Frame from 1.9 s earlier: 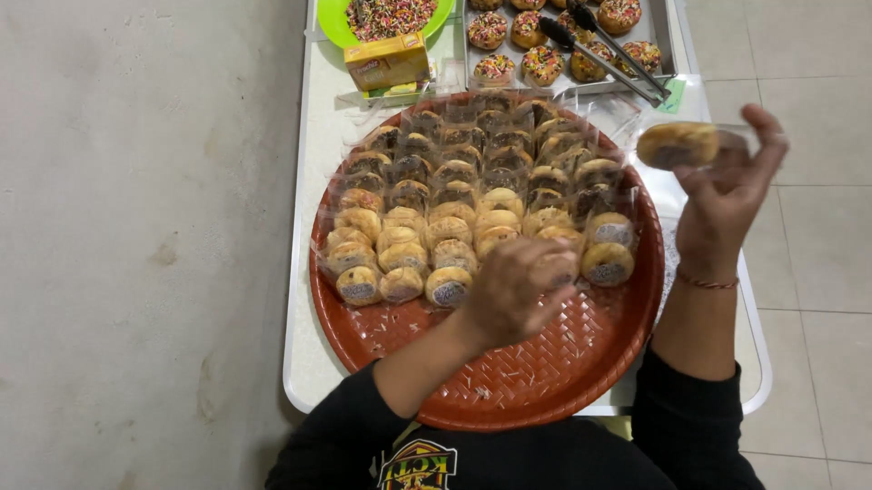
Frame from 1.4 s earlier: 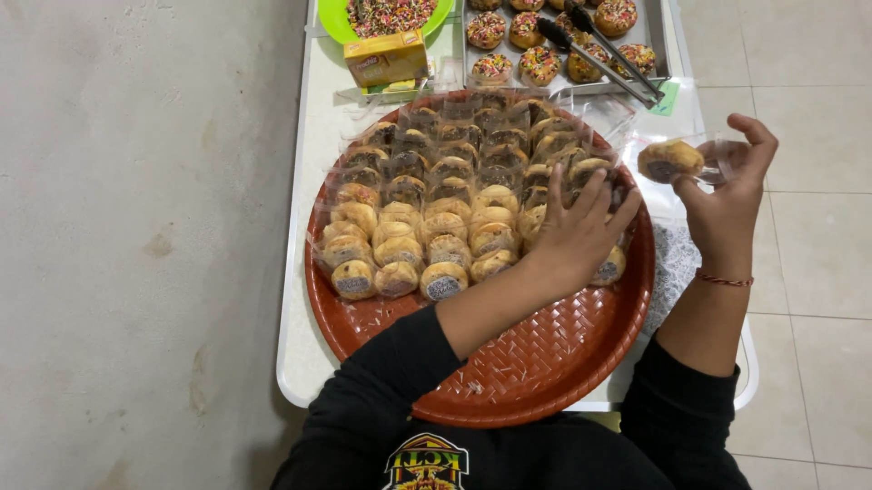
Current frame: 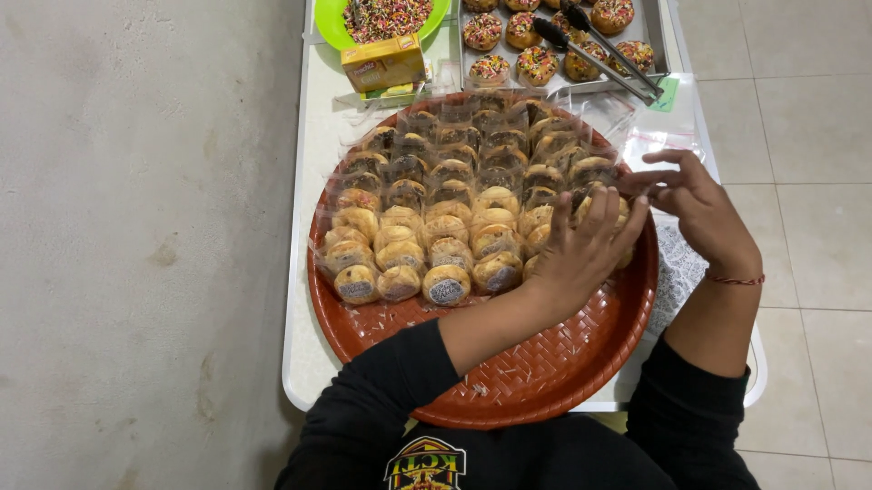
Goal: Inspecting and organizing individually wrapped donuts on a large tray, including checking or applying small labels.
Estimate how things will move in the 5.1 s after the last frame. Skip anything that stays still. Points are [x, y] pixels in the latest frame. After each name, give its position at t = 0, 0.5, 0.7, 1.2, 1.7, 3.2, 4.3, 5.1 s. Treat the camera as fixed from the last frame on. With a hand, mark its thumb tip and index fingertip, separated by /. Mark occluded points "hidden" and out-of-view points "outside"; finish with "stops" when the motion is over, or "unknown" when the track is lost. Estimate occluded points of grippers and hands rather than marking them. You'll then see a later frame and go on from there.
wrapped speckled golden donut: [540, 219] [540, 219] [540, 219] [540, 219] [540, 219] [559, 176] [583, 320] [578, 290]
wrapped golden donut with label: [542, 230] [542, 230] [542, 230] [542, 230] [542, 230] [542, 230] [542, 230] [551, 202]
left hand: [586, 251]/[642, 201] [601, 242]/[651, 216] [607, 242]/[647, 220] [573, 333]/[599, 308] [570, 321]/[572, 280] [564, 324]/[576, 271] [558, 336]/[575, 319] [561, 315]/[558, 285]
right hand: [667, 201]/[643, 163] [694, 155]/[706, 139] [684, 156]/[692, 144] [683, 149]/[684, 147] [692, 145]/[692, 145] [602, 165]/[597, 155] [602, 224]/[605, 206] [586, 196]/[567, 188]

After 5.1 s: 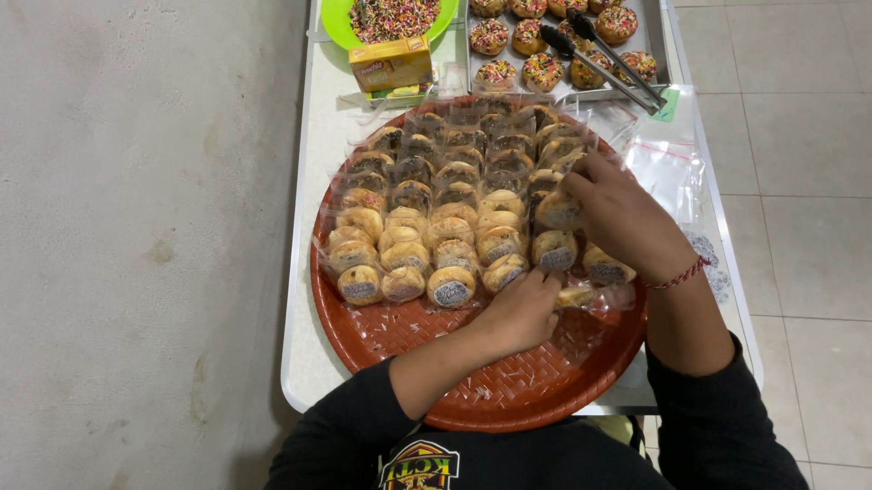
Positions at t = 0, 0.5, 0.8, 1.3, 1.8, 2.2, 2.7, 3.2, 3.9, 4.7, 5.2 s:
wrapped speckled golden donut: [574, 295] [577, 300] [585, 290] [585, 291] [584, 279] [585, 279] [586, 278] [587, 277] [584, 271] [592, 279] [582, 258]
wrapped golden donut with label: [559, 210] [555, 216] [568, 233] [560, 212] [556, 222] [561, 219] [558, 214] [567, 210] [567, 211] [553, 225] [551, 223]
left hand: [556, 320]/[553, 291] [558, 321]/[559, 287] [543, 323]/[581, 273] [551, 328]/[564, 291] [561, 313]/[561, 278] [560, 314]/[558, 279] [560, 313]/[559, 287] [565, 300]/[568, 269] [568, 297]/[564, 278] [561, 296]/[580, 263] [561, 282]/[573, 244]
right hand: [583, 204]/[565, 196] [581, 218]/[571, 211] [601, 228]/[596, 231] [590, 207]/[579, 204] [584, 216]/[566, 205] [583, 212]/[573, 207] [586, 209]/[577, 202] [599, 207]/[590, 200] [594, 205]/[586, 196] [579, 207]/[559, 199] [659, 247]/[651, 251]

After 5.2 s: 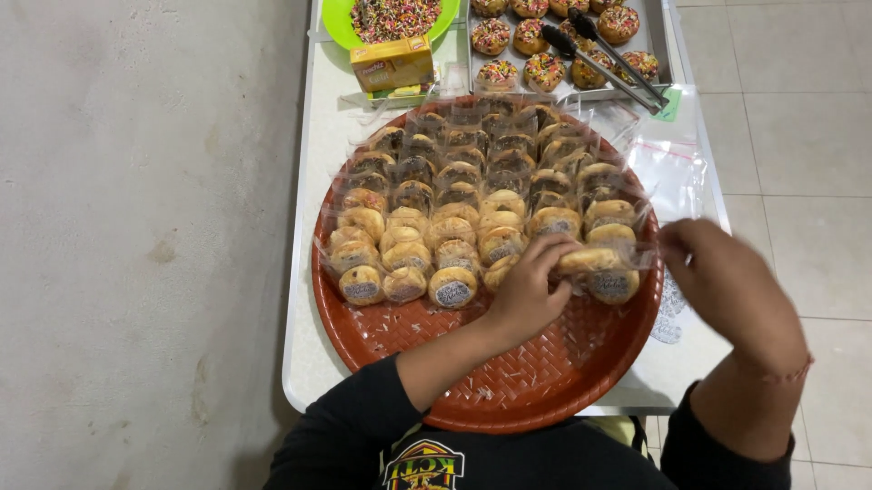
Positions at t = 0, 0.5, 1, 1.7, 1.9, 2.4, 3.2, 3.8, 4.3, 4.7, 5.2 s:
wrapped speckled golden donut: [587, 260] [559, 236] [553, 237] [541, 230] [534, 224] [522, 222] [520, 217] [536, 248] [498, 217] [512, 222] [518, 222]
small round printed label: hidden hidden hidden hidden hidden hidden [687, 289] [630, 205] [570, 207] [580, 215] [585, 210]
left hand: [566, 285]/[579, 246] [557, 257]/[547, 227] [560, 261]/[544, 231] [556, 260]/[532, 227] [540, 243]/[524, 227] [528, 240]/[511, 228] [526, 235]/[510, 222] [531, 269]/[530, 239] [502, 236]/[495, 191] [507, 230]/[498, 190] [512, 223]/[517, 182]
right hand: [666, 250]/[658, 253] [555, 284]/[554, 282] [577, 306]/[575, 300] [595, 301]/[589, 294] [648, 298]/[633, 291] [671, 297]/[669, 285] [709, 283]/[697, 271] [657, 202]/[662, 194] [568, 211]/[570, 201] [580, 222]/[596, 199] [601, 197]/[619, 182]

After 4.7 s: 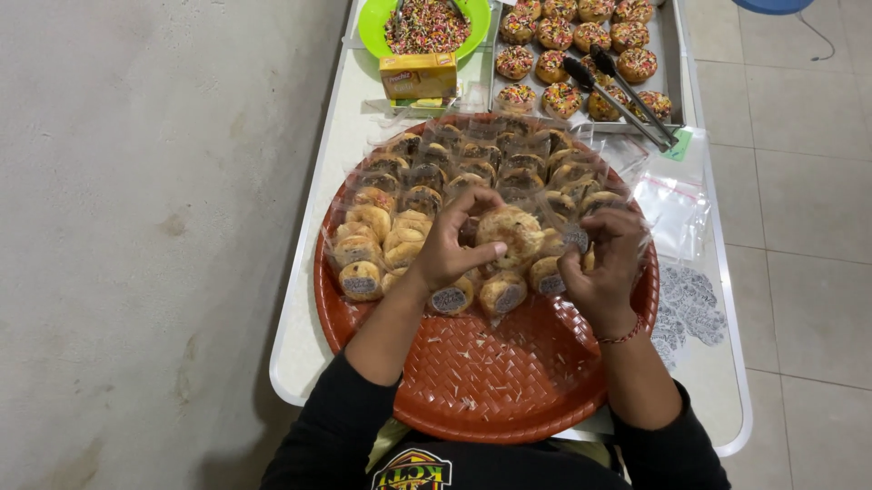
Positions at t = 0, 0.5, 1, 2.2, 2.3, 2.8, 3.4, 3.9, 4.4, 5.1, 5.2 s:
wrapped speckled golden donut: [508, 237] [513, 236] [515, 231] [521, 239] [522, 237] [529, 234] [528, 230] [528, 229] [526, 230] [627, 236] [629, 270]
small round printed label: [574, 238] [578, 233] [565, 237] [550, 231] [548, 231] [552, 225] [533, 233] [530, 232] [526, 233] [620, 250] hidden
left hand: [502, 244]/[498, 205] [507, 237]/[517, 199] [504, 231]/[506, 192] [498, 226]/[513, 203] [500, 226]/[514, 200] [505, 231]/[516, 199] [510, 227]/[512, 196] [515, 227]/[510, 197] [516, 229]/[513, 200] [541, 258]/[531, 216] [545, 278]/[546, 272]
right hand: [574, 246]/[590, 225] [595, 223]/[613, 210] [571, 231]/[585, 228] [574, 241]/[567, 225] [575, 242]/[566, 228] [615, 241]/[585, 211] [605, 252]/[569, 217] [603, 252]/[567, 223] [586, 255]/[557, 228] [634, 254]/[653, 250] [643, 289]/[647, 267]

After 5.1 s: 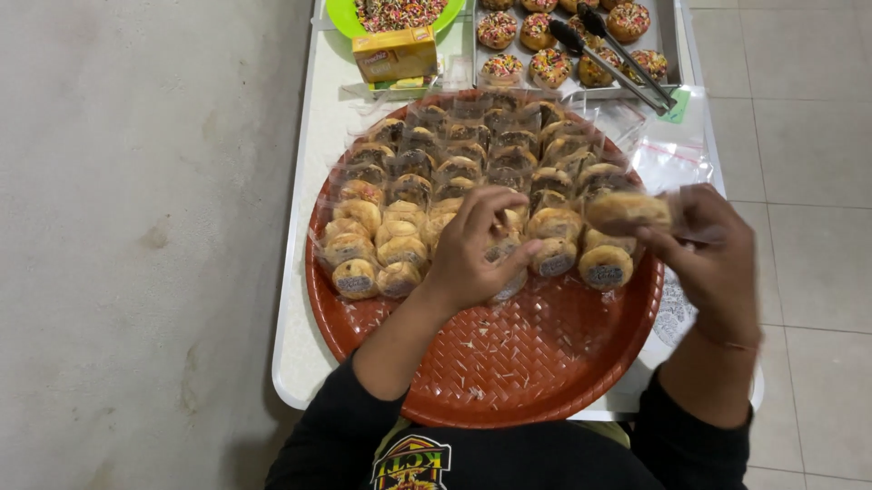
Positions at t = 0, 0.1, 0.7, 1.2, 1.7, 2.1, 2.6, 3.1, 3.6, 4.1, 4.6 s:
wrapped speckled golden donut: [628, 214] [632, 248] [575, 291] [562, 280] stops
wrapped plain ring donut: hidden [502, 204] [502, 204] [502, 204] [502, 204] [502, 204] [502, 204] [499, 202] [512, 167] [550, 201] [553, 238]
small round printed label: [621, 229] hidden hidden hidden [560, 285] stops
left hand: [540, 245]/[526, 202] [545, 266]/[545, 258] [521, 335]/[493, 342] [509, 329]/[486, 323] [520, 350]/[495, 350] [542, 353]/[526, 341] [529, 339]/[517, 320] [523, 324]/[506, 316] [522, 326]/[508, 311] [512, 320]/[511, 278] [548, 305]/[531, 291]
right hand: [636, 232]/[656, 226] [648, 266]/[650, 243] [589, 306]/[592, 280] [573, 293]/[582, 260] [621, 282]/[625, 253] [531, 205]/[530, 202] [514, 208]/[516, 202] [515, 203]/[519, 199] [544, 158]/[543, 157] [614, 173]/[601, 173] [591, 228]/[590, 209]

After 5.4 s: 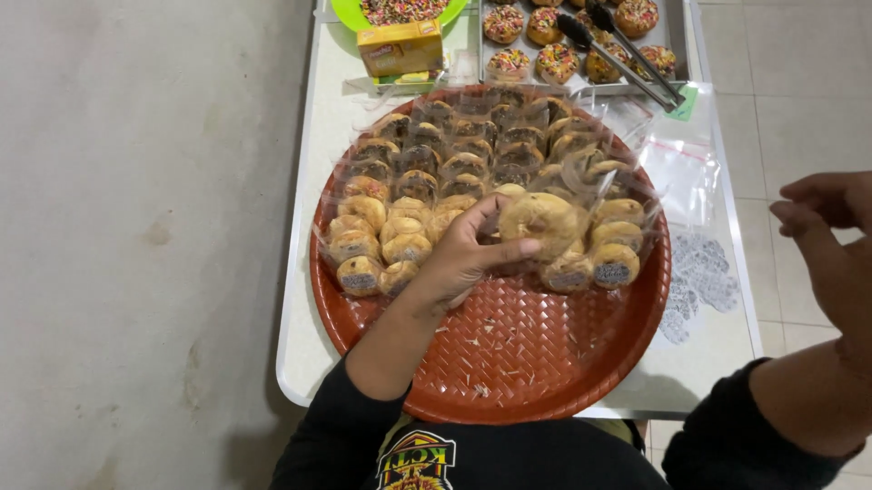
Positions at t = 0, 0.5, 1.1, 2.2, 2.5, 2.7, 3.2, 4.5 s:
small round printed label: hidden hidden [684, 253] [706, 234] [746, 208] [707, 192] [595, 186] [565, 198]
left hand: [531, 246]/[528, 212] [534, 247]/[514, 196] [534, 245]/[513, 197] [531, 246]/[508, 193] [533, 251]/[526, 198] [533, 257]/[522, 196] [531, 242]/[522, 200] [512, 230]/[504, 203]
right hand: [782, 203]/[791, 192] [676, 265]/[674, 245] [686, 265]/[685, 247] [729, 236]/[728, 232] [775, 213]/[769, 202] [731, 186]/[736, 179] [619, 188]/[627, 172] [641, 189]/[602, 170]

